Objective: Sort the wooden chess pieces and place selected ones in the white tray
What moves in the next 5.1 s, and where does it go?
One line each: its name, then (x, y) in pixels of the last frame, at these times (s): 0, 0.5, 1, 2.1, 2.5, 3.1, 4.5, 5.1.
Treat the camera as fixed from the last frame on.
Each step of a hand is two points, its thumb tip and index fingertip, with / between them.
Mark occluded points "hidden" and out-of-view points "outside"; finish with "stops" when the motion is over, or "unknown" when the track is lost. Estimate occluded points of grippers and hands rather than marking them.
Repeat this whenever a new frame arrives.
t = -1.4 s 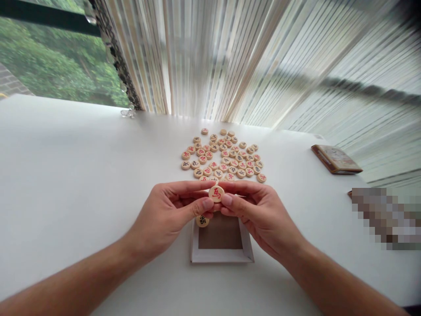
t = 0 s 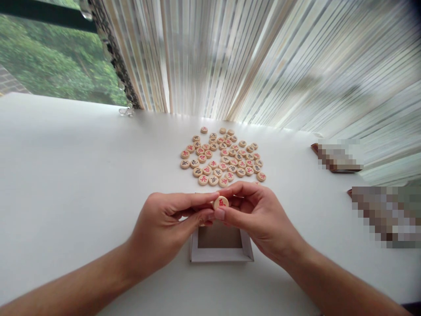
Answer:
right hand: (213, 226)/(219, 198) (218, 204)/(214, 193) (220, 202)/(217, 194) (215, 211)/(219, 203) (215, 214)/(218, 199) (215, 226)/(220, 196) (211, 217)/(212, 194) (209, 218)/(213, 201)

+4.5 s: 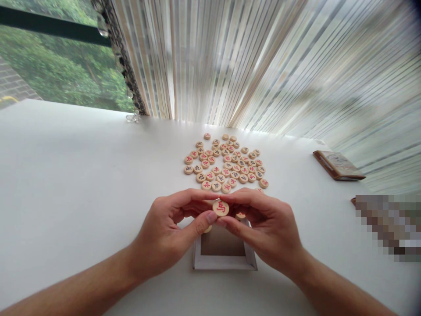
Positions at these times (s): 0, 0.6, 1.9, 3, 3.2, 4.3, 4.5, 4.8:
round wooden chess piece with red horse character: (221, 208) (221, 209) (221, 213) (221, 216) (220, 211) (221, 238) (218, 238) (218, 232)
left hand: (219, 214)/(223, 201) (222, 213)/(223, 206) (219, 222)/(227, 207) (221, 224)/(229, 206) (219, 218)/(223, 203) (197, 199)/(208, 198) stops
right hand: (216, 223)/(217, 200) (214, 225)/(218, 207) (220, 224)/(220, 218) (218, 219)/(219, 222) (223, 213)/(216, 215) (228, 242)/(222, 244) (222, 239)/(218, 246) (221, 236)/(222, 245)

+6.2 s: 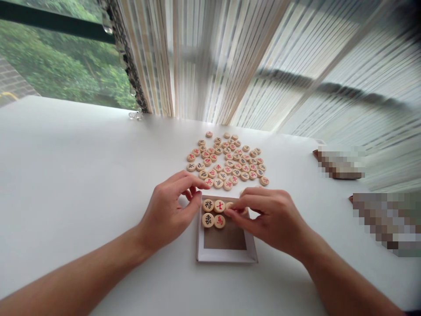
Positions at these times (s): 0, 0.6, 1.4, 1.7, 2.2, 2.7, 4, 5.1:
round wooden chess piece with red horse character: hidden hidden hidden hidden (214, 140) (216, 156) (217, 164) (217, 162)
left hand: (198, 192)/(209, 191) (181, 154)/(184, 149) (180, 109)/(184, 106) (178, 137)/(181, 137) (187, 146)/(191, 145) (220, 163)/(216, 160) (215, 163)/(220, 164) (219, 164)/(220, 164)
right hand: (229, 208)/(232, 216) (245, 170)/(247, 186) (224, 151)/(221, 155) (210, 149)/(208, 149) (210, 144)/(211, 142) (218, 156)/(220, 153) (218, 160)/(219, 160) (216, 167)/(219, 164)

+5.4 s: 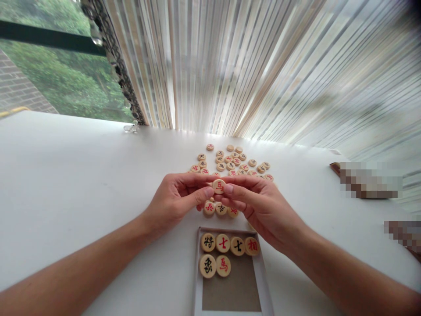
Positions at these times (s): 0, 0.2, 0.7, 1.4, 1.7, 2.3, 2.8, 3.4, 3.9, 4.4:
round wooden chess piece with red horse character: (219, 186) (219, 185) (222, 192) (220, 188) (221, 189) (221, 195) (221, 195) (220, 191) (220, 186) (219, 187)
left hand: (218, 192)/(223, 178) (220, 194)/(223, 176) (224, 200)/(226, 183) (225, 201)/(224, 181) (225, 201)/(225, 181) (223, 206)/(232, 186) (220, 203)/(225, 185) (223, 204)/(224, 181) (224, 200)/(222, 180) (221, 196)/(219, 181)
right hand: (221, 185)/(219, 182) (218, 189)/(218, 181) (214, 199)/(217, 190) (219, 194)/(216, 184) (215, 203)/(218, 187) (216, 200)/(224, 197) (217, 199)/(217, 190) (219, 200)/(217, 183) (219, 202)/(222, 180) (219, 204)/(223, 182)

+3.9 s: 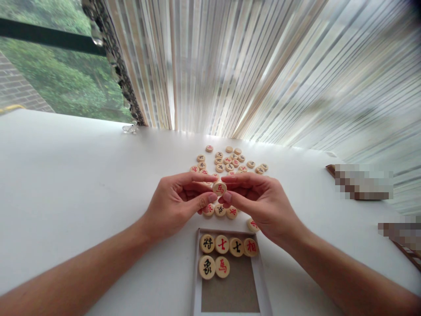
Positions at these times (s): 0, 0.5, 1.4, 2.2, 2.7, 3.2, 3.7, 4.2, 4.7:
round wooden chess piece with red horse character: (220, 188) (219, 188) (218, 193) (220, 197) stops
left hand: (224, 202)/(221, 181) (221, 197)/(219, 182) (224, 207)/(223, 184) (227, 212)/(229, 190) (223, 210)/(226, 191) (227, 214)/(231, 196) (227, 215)/(230, 194) stops
right hand: (219, 203)/(222, 181) (219, 206)/(223, 184) (216, 194)/(221, 210) (218, 195)/(222, 207) (213, 215)/(219, 206) (212, 208)/(222, 211) (214, 207)/(221, 207) (215, 206)/(221, 207) (217, 209)/(221, 205)

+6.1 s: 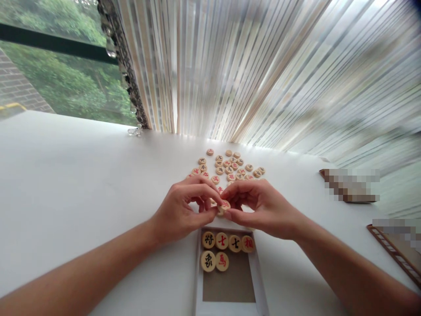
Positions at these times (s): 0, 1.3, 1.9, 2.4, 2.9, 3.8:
round wooden chess piece with red horse character: (224, 207) (227, 264) (225, 263) stops
left hand: (216, 209)/(222, 208) (211, 198)/(218, 193) (212, 199)/(218, 194) (213, 199)/(219, 194) (210, 198)/(216, 194) (187, 168)/(192, 170)
right hand: (220, 216)/(218, 207) (226, 271)/(227, 262) (229, 271)/(229, 267) (228, 269)/(227, 266) (248, 244)/(248, 247) (256, 190)/(257, 197)

